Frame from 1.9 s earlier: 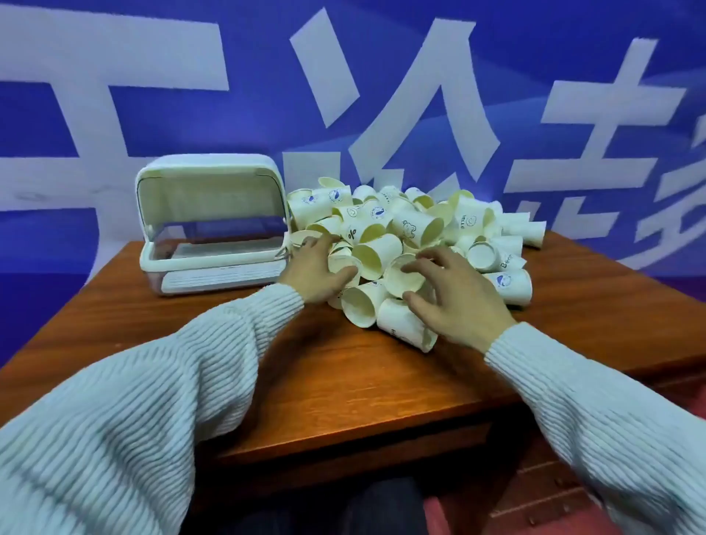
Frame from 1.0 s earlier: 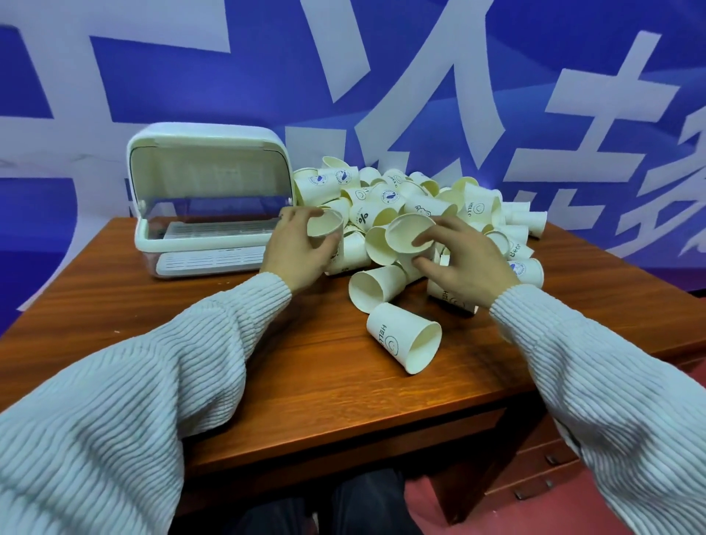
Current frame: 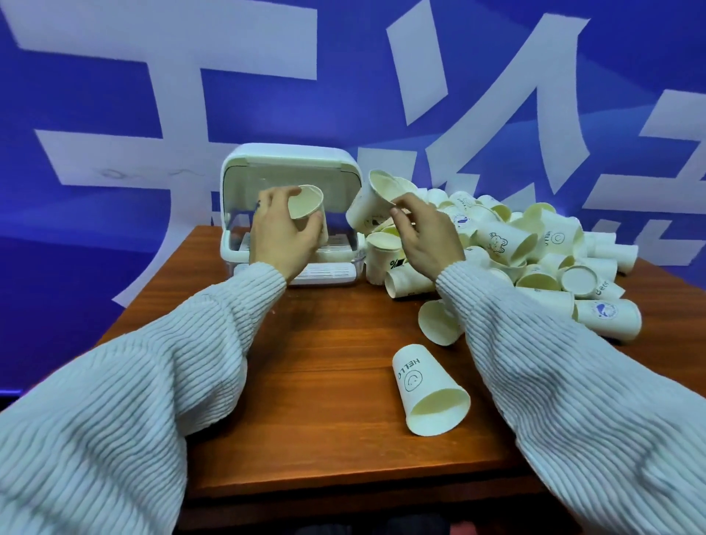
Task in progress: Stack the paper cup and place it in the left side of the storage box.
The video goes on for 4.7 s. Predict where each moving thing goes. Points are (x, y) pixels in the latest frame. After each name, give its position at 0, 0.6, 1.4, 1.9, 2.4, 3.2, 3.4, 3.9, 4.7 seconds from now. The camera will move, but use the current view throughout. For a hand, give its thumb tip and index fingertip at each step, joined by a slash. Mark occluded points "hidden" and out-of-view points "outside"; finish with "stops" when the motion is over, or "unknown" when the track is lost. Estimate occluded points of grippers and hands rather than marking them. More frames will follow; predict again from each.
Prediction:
white paper cup with smiley print: (307, 212) (292, 212) (341, 236) (341, 236) (341, 236) hidden hidden hidden hidden
white paper cup with blue logo: (373, 202) (337, 249) (343, 254) (347, 257) (347, 257) hidden hidden hidden hidden
HELLO smiley paper cup: (429, 389) (429, 389) (429, 389) (429, 389) (454, 345) (291, 194) (298, 200) (340, 208) (339, 230)
white paper cup: (441, 320) (441, 320) (441, 320) (441, 320) (444, 293) (344, 224) (339, 241) hidden hidden
left hand: (318, 211)/(300, 191) (286, 203)/(288, 178) (364, 246)/(353, 231) (433, 315)/(451, 288) (451, 372)/(469, 309) (311, 201)/(278, 185) (317, 210)/(281, 189) (354, 215)/(329, 188) (381, 254)/(385, 254)
right hand: (394, 209)/(391, 212) (349, 240)/(344, 241) (415, 242)/(408, 236) (469, 294)/(439, 281) (446, 314)/(432, 272) (336, 230)/(345, 207) (327, 246)/(344, 225) (379, 213)/(391, 180) (437, 260)/(430, 253)

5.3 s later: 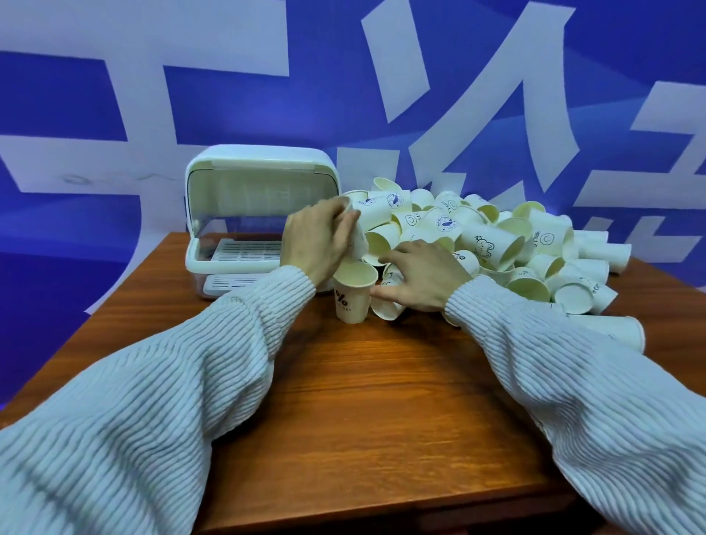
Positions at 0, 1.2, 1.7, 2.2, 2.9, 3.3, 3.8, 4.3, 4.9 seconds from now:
white paper cup: (352, 235) (259, 193) (295, 219) (327, 242) (327, 242) hidden hidden hidden hidden
paper cup with percent print: (354, 291) (311, 236) hidden hidden hidden hidden hidden hidden hidden
white printed paper cup: hidden hidden (521, 339) (521, 339) (523, 324) (386, 219) (236, 209) (250, 218) (322, 215)
white paper cup with blue logo: (609, 333) (609, 333) (609, 333) (565, 421) (590, 385) (466, 282) (323, 200) (310, 228) hidden
left hand: (355, 210)/(344, 226) (257, 198)/(265, 192) unknown
right hand: (368, 288)/(386, 261) (328, 240)/(313, 238) (528, 234)/(516, 223) (560, 453)/(554, 385) (585, 427)/(608, 370) (459, 310)/(473, 257) (340, 215)/(318, 164) (330, 257)/(309, 213) (387, 240)/(376, 184)

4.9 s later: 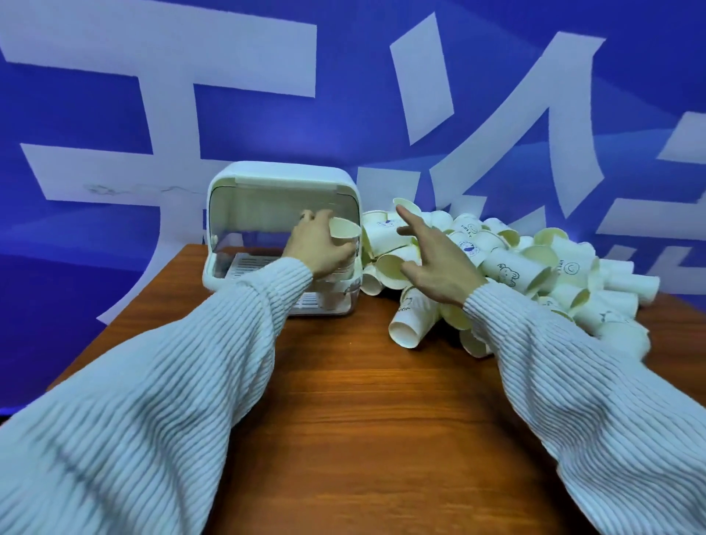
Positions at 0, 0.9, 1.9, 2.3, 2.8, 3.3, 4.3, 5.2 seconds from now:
white printed paper cup: (343, 236) hidden (351, 258) hidden hidden hidden hidden hidden
white printed paper cup: hidden (573, 362) (490, 269) (362, 238) (316, 230) (292, 220) (340, 241) (335, 240)
HELLO smiley paper cup: hidden (636, 360) (562, 295) (447, 249) (407, 228) (340, 225) hidden hidden
left hand: (358, 243)/(332, 217) (555, 365)/(543, 322) (491, 301)/(462, 249) (383, 265)/(343, 232) (340, 252)/(291, 218) (310, 232)/(267, 195) (342, 229)/(331, 241) (413, 342)/(395, 283)
right hand: (409, 265)/(399, 208) (628, 408)/(625, 372) (606, 319)/(613, 326) (483, 261)/(483, 266) (438, 237)/(439, 239) (359, 218)/(351, 216) (396, 246)/(392, 231) (463, 318)/(459, 313)

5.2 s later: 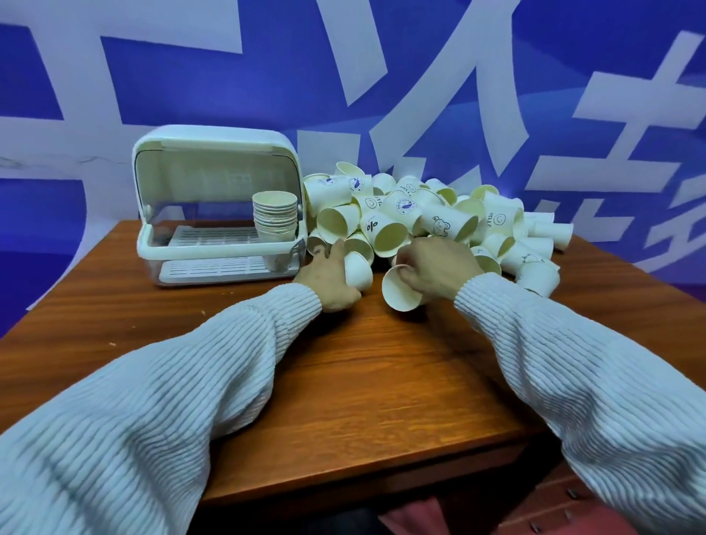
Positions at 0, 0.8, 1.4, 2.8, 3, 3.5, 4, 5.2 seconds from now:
white paper cup: (355, 271) (208, 177) (263, 162) (274, 198) (274, 198) hidden hidden hidden
white paper cup: (404, 287) (280, 186) (282, 201) hidden hidden hidden hidden hidden
white paper cup with blue logo: (403, 208) (403, 208) (403, 208) (409, 205) (409, 206) (376, 144) (221, 115) (272, 175)
paper cup with dog drawing: (449, 224) (449, 224) (449, 224) (446, 224) (451, 221) (427, 175) (290, 162) hidden
left hand: (357, 294)/(339, 242) (230, 189)/(178, 154) (273, 172)/(242, 136) (428, 226)/(401, 188) (426, 222)/(399, 183) (402, 153)/(360, 119) (253, 133)/(199, 95) (279, 188)/(279, 182)
right hand: (400, 267)/(398, 264) (299, 174)/(292, 168) (299, 184)/(299, 188) (468, 227)/(458, 214) (474, 210)/(464, 205) (463, 168)/(454, 159) (319, 153)/(313, 144) (346, 178)/(343, 182)

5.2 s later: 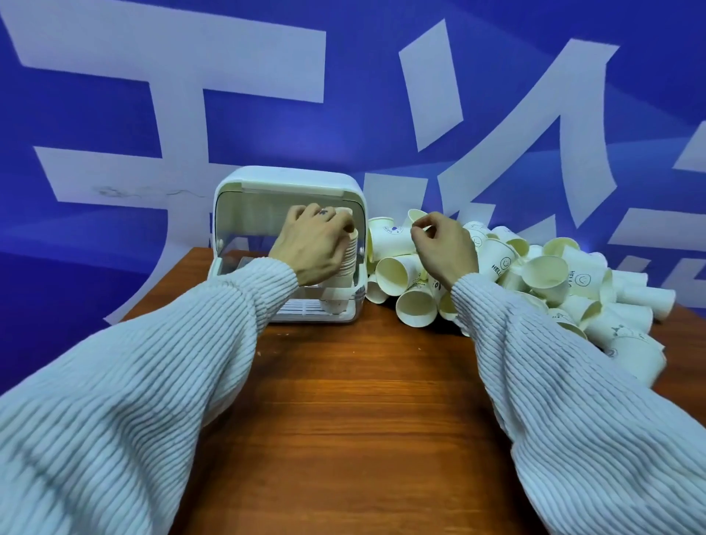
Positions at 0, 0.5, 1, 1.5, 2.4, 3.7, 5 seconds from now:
white paper cup with blue logo: (389, 242) (389, 242) (414, 243) (395, 183) (330, 198) (337, 229) hidden
white paper cup: (397, 274) (399, 274) (423, 271) (448, 222) (342, 234) hidden hidden
white paper cup: (418, 306) (418, 306) (418, 306) (418, 306) (418, 306) (408, 315) (337, 189)
white printed paper cup: hidden hidden hidden (473, 313) hidden (457, 326) (339, 230)
left hand: (348, 234)/(347, 228) (381, 246)/(372, 222) (386, 241)/(388, 227) (401, 201)/(380, 159) (332, 184)/(331, 159) (399, 304)/(412, 287) (308, 166)/(322, 155)
right hand: (416, 227)/(411, 231) (409, 259)/(411, 255) (435, 257)/(438, 256) (472, 216)/(475, 218) (362, 225)/(354, 231) (463, 310)/(460, 304) (360, 214)/(357, 223)

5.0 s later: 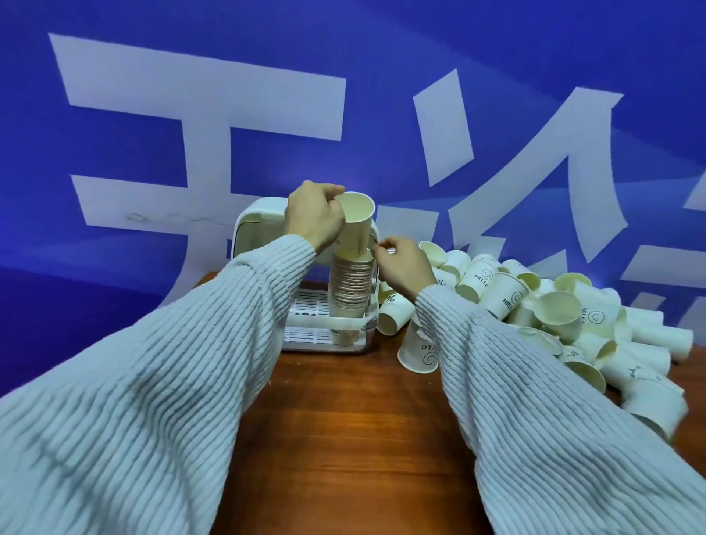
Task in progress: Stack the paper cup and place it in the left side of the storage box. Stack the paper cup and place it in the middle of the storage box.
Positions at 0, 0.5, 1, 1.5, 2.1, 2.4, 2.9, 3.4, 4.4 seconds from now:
white paper cup: (353, 223) (352, 253) hidden hidden hidden hidden hidden hidden hidden
stack of nested paper cups: (350, 298) (351, 290) (352, 273) stops
HELLO smiley paper cup: (420, 345) (420, 345) (420, 345) (420, 345) (427, 330) (463, 340) (403, 286) (300, 265) (363, 306)
white paper cup with blue logo: hidden hidden hidden hidden hidden (529, 348) (491, 296) (349, 292) hidden
left hand: (326, 201)/(339, 191) (377, 268)/(333, 235) (370, 265)/(337, 249) (370, 258)/(331, 239) (442, 353)/(428, 304) (479, 368)/(449, 322) (427, 300)/(389, 271) (307, 259)/(280, 234) (384, 320)/(366, 292)
right hand: (374, 246)/(371, 255) (405, 242)/(404, 245) (425, 262)/(424, 257) (429, 287)/(427, 290) (441, 324)/(440, 324) (511, 325)/(509, 327) (504, 302)/(501, 307) (354, 296)/(345, 290) (451, 315)/(442, 304)

